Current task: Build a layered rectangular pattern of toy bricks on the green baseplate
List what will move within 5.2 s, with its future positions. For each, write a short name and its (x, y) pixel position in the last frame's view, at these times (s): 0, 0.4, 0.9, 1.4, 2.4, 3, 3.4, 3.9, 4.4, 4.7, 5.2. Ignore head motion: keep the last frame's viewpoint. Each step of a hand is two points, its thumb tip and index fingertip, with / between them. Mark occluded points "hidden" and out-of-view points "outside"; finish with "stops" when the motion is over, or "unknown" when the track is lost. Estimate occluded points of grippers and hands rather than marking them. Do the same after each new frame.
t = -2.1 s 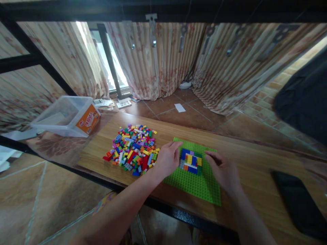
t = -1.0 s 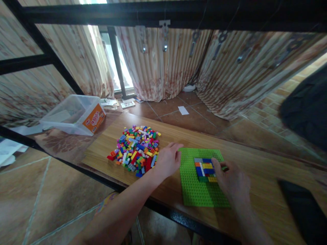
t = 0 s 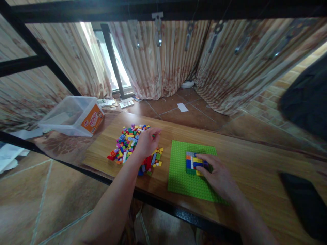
long white brick: hidden hidden hidden hidden hidden (143, 130) (198, 157) stops
left hand: (157, 136)/(163, 132) (159, 148)/(166, 145) (151, 155)/(160, 154) (132, 138)/(138, 133) (141, 134)/(142, 134) (149, 130)/(149, 131) (194, 156)/(196, 158) (193, 157)/(198, 159) (193, 156)/(197, 157) stops
right hand: (198, 165)/(194, 157) (198, 165)/(196, 158) (196, 164)/(194, 158) (196, 163)/(194, 158) (210, 160)/(206, 158) (211, 158)/(207, 156) (207, 158)/(202, 154) (204, 159)/(198, 159) (206, 159)/(201, 161) stops

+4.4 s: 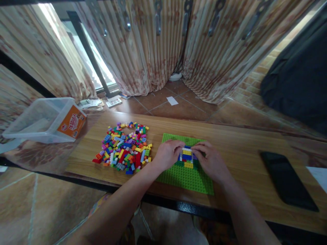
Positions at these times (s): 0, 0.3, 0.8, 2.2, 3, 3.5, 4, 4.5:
long red brick: hidden hidden hidden hidden hidden (160, 138) (177, 145) (175, 150)
small blue brick: hidden hidden hidden hidden hidden (164, 139) (181, 145) (178, 149)
long white brick: hidden hidden hidden hidden hidden (159, 132) (172, 143) (170, 146)
left hand: (181, 148)/(186, 149) (181, 148)/(186, 149) (181, 147)/(185, 149) (130, 144)/(129, 146) (122, 157)/(123, 156) (163, 144)/(162, 138) (185, 150)/(181, 149) (180, 155)/(177, 153)
right hand: (194, 150)/(190, 152) (193, 149)/(189, 152) (192, 149)/(190, 152) (199, 147)/(198, 149) (196, 150)/(195, 152) (182, 153)/(180, 149) (183, 152)/(182, 152) (179, 155)/(178, 155)

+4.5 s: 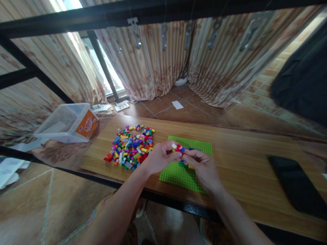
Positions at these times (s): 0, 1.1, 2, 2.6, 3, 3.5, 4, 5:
long red brick: (179, 150) (192, 149) (190, 160) (168, 152) (166, 151) (164, 150) (161, 148) (161, 148)
small blue brick: (182, 150) (172, 164) (172, 164) (166, 161) (162, 159) hidden hidden hidden
long white brick: (174, 146) (162, 145) (156, 143) (163, 143) (160, 143) (165, 147) (157, 139) (184, 164)
left hand: (184, 155)/(182, 154) (164, 147)/(163, 152) (159, 145)/(160, 145) (164, 145)/(167, 143) (161, 144)/(163, 141) (171, 152)/(169, 146) (156, 138)/(156, 135) (174, 157)/(179, 158)
right hand: (183, 156)/(183, 156) (197, 152)/(195, 150) (195, 162)/(194, 164) (168, 162)/(166, 160) (164, 161)/(158, 158) (168, 149)/(167, 150) (162, 152)/(161, 152) (191, 166)/(188, 167)

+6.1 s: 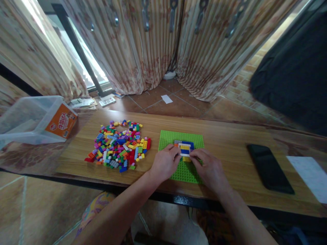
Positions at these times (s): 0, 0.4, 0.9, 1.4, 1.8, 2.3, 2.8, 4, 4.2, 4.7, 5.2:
short yellow brick: hidden hidden hidden hidden hidden hidden hidden (178, 150) (179, 150) (192, 149) (190, 149)
left hand: (179, 155)/(180, 157) (178, 155)/(180, 156) (179, 155)/(179, 159) (179, 155)/(180, 157) (147, 137)/(152, 138) (126, 149)/(132, 148) (129, 146)/(131, 148) (180, 150)/(179, 149) (181, 149)/(179, 150) (179, 148)/(178, 149) (180, 150)/(179, 150)
right hand: (191, 156)/(189, 158) (190, 155)/(187, 158) (191, 155)/(188, 159) (190, 157)/(188, 158) (191, 150)/(189, 150) (182, 151)/(181, 150) (184, 150)/(182, 149) (179, 158)/(177, 146) (179, 157)/(178, 147) (191, 153)/(190, 146) (190, 155)/(188, 147)

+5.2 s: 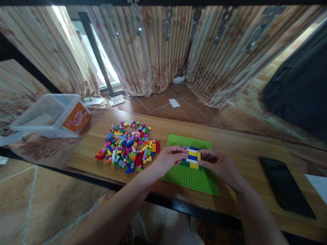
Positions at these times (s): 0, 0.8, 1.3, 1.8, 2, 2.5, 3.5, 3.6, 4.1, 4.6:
left hand: (190, 157)/(188, 155) (189, 157)/(188, 156) (189, 157)/(188, 156) (189, 159)/(189, 157) (189, 159)/(189, 157) (149, 131)/(149, 130) (143, 146)/(145, 145) (143, 146)/(146, 145) (145, 145)/(147, 141) (168, 141)/(169, 143)
right hand: (198, 162)/(197, 153) (201, 156)/(200, 154) (199, 156)/(199, 157) (199, 156)/(199, 159) (199, 156)/(199, 159) (201, 156)/(201, 157) (201, 154)/(200, 157) (201, 155)/(200, 157) (206, 150)/(205, 152) (214, 145)/(213, 150)

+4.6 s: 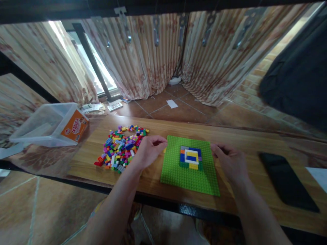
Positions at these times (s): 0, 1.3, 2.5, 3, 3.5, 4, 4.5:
small yellow brick: (166, 149) (186, 154) (186, 154) (186, 154) (186, 157) stops
left hand: (166, 143)/(167, 145) (185, 157)/(187, 156) (185, 155)/(188, 155) (185, 155)/(186, 159) (181, 155)/(185, 158) (182, 153)/(186, 154) (182, 155)/(188, 155)
right hand: (211, 145)/(211, 149) (208, 147)/(206, 151) (198, 155)/(195, 156) (197, 156)/(194, 156) (206, 152)/(202, 152) (201, 153)/(197, 153) (196, 153)/(195, 150)

